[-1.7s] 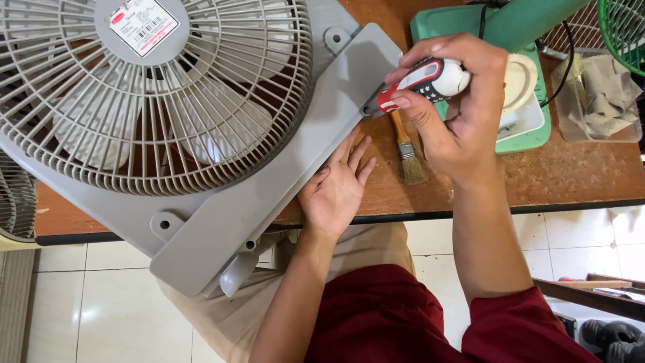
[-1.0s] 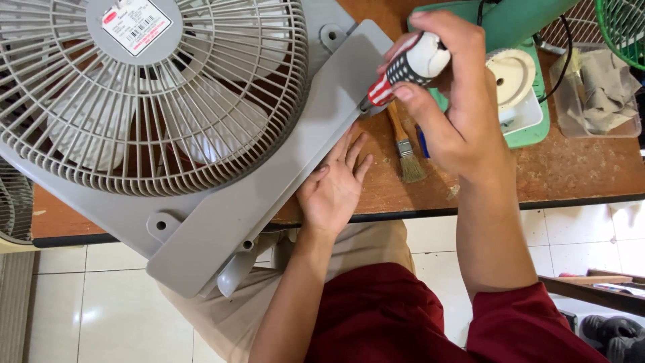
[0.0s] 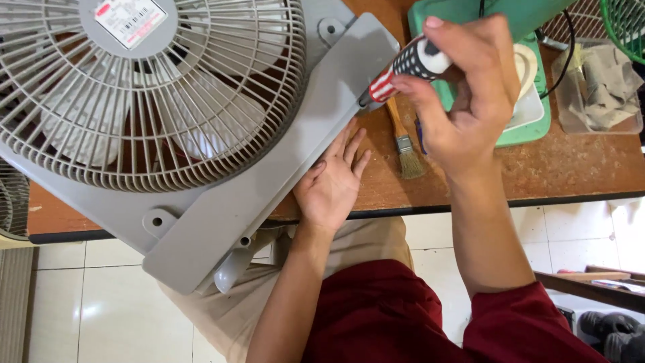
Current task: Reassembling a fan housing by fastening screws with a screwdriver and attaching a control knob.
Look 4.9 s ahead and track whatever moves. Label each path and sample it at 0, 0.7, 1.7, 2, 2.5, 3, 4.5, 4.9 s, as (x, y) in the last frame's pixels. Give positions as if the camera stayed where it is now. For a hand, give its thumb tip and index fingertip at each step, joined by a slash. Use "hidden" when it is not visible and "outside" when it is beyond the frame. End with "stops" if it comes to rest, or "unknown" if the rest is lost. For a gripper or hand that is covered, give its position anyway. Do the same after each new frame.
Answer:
right hand: (405, 75)/(430, 28) (418, 70)/(444, 27) (425, 84)/(423, 31) (406, 76)/(439, 37) (415, 77)/(454, 36) (405, 93)/(437, 39) (393, 85)/(435, 24) (404, 89)/(444, 28)

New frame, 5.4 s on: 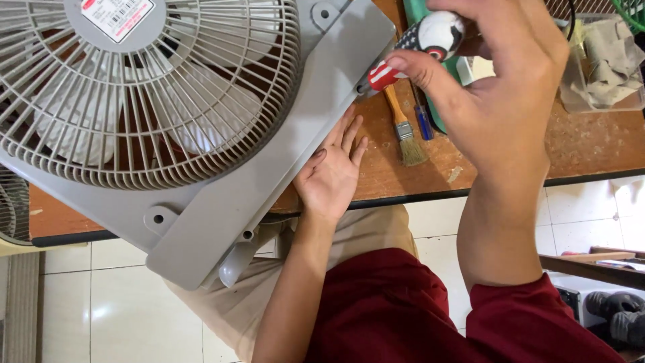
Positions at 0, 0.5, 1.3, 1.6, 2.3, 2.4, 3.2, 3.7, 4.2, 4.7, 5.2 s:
flag-patterned screwdriver: (401, 54) (399, 63) (400, 57) (397, 61) (395, 65) (394, 64) (391, 65) (394, 61) (397, 62) (574, 79) (607, 102)
left hand: (322, 151)/(343, 110) (322, 151)/(344, 109) (322, 151)/(343, 111) (321, 152)/(342, 111) (322, 150)/(341, 110) (321, 150)/(340, 111) (322, 150)/(341, 110) (323, 148)/(340, 109) (324, 147)/(341, 112) (333, 146)/(350, 112) (398, 158)/(398, 136)
right hand: (386, 52)/(430, 17) (414, 57)/(425, 11) (382, 53)/(427, 17) (388, 52)/(428, 24) (395, 60)/(455, 14) (399, 62)/(450, 12) (403, 68)/outside (396, 59)/(430, 13) (383, 61)/(434, 18) (634, 87)/(642, 59) (642, 108)/outside

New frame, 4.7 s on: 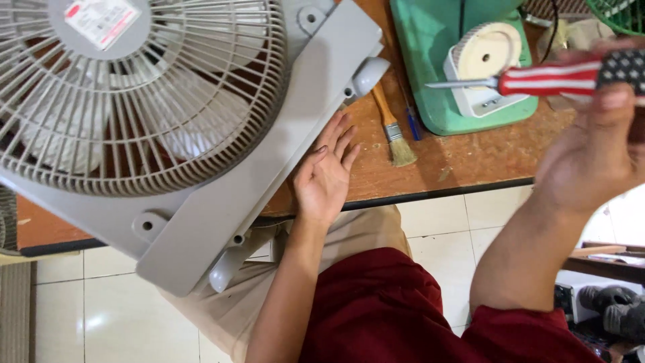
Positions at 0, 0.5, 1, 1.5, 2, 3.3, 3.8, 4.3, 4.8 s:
flag-patterned screwdriver: (554, 80) (590, 100) (580, 90) (598, 105) (531, 123) (470, 144) (443, 133) (385, 150) (318, 184)
small metal screw: hidden (491, 93) (496, 97) (476, 98) (370, 142) (302, 169) (288, 167) (250, 210) (220, 256)
left hand: (324, 148)/(340, 114) (388, 159)/(388, 137) (385, 164)/(384, 146) (404, 161)/(397, 128) (373, 148)/(376, 136) (289, 172)/(301, 167) (267, 171)/(285, 163) (233, 222)/(246, 203) (219, 277)/(204, 255)
right hand: (611, 86)/(618, 59) (623, 106)/(634, 91) (591, 91)/(643, 67) outside (627, 137)/(623, 92) (561, 158)/(565, 92) (519, 133)/(539, 92) (451, 135)/(455, 91) (337, 176)/(362, 123)

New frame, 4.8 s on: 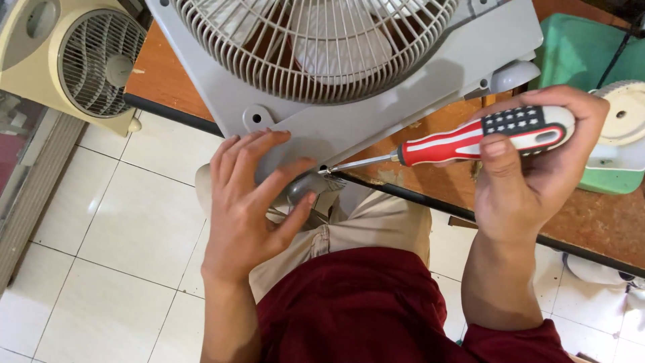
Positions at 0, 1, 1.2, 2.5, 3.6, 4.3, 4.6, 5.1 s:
flag-patterned screwdriver: (459, 143) (350, 180) (339, 187) (346, 173) (340, 176) (357, 174) (356, 161) (350, 180)
left hand: (316, 188)/(311, 164) (321, 181)/(316, 167) (320, 194)/(311, 176) (316, 190)/(321, 174) (311, 194)/(315, 171) (314, 188)/(314, 168) (316, 188)/(314, 173) (315, 189)/(316, 174)
right hand: (497, 138)/(539, 102) (330, 220)/(356, 168) (324, 213)/(332, 167) (336, 217)/(334, 189) (341, 207)/(357, 186) (379, 220)/(330, 180) (367, 196)/(328, 167) (340, 203)/(348, 171)

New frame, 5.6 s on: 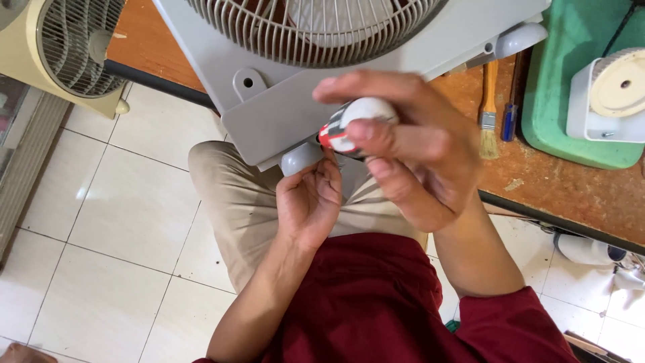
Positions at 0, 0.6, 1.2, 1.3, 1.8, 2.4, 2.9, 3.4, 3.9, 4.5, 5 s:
flag-patterned screwdriver: (345, 129) (340, 149) (326, 140) (325, 130) (339, 154) (347, 146) (342, 126) (347, 108) (324, 165) (337, 160) (334, 155)
right hand: (370, 157)/(358, 137) (344, 183)/(350, 140) (309, 188)/(298, 145) (327, 167)/(301, 141) (310, 191)/(328, 146) (324, 182)/(334, 110) (323, 156)/(304, 143) (338, 158)/(313, 112) (305, 196)/(310, 136) (294, 191)/(332, 132) (325, 188)/(320, 128)

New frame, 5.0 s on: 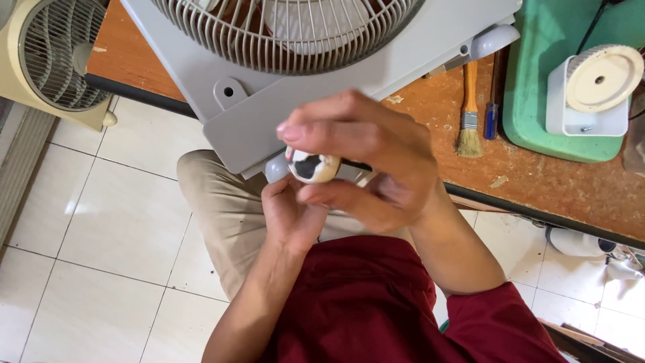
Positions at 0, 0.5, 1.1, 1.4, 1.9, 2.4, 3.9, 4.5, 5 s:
flag-patterned screwdriver: (310, 163) (321, 145) (315, 156) (315, 144) (318, 172) (322, 187) (308, 148) hidden hidden
left hand: (295, 172)/(298, 161) (301, 181)/(288, 169) (301, 174)/(288, 152) (297, 151)/(292, 140) (292, 167)/(292, 139) (274, 156)/(289, 163) (288, 158)/(297, 139) (295, 146)/(296, 153) (290, 148)/(284, 151)
right hand: (304, 197)/(294, 138) (302, 204)/(282, 145) (291, 192)/(305, 133) (325, 174)/(293, 144) (271, 202)/(286, 147) (275, 211)/(283, 149) (282, 177)/(368, 144) (260, 176)/(341, 151) (272, 163)/(299, 123)

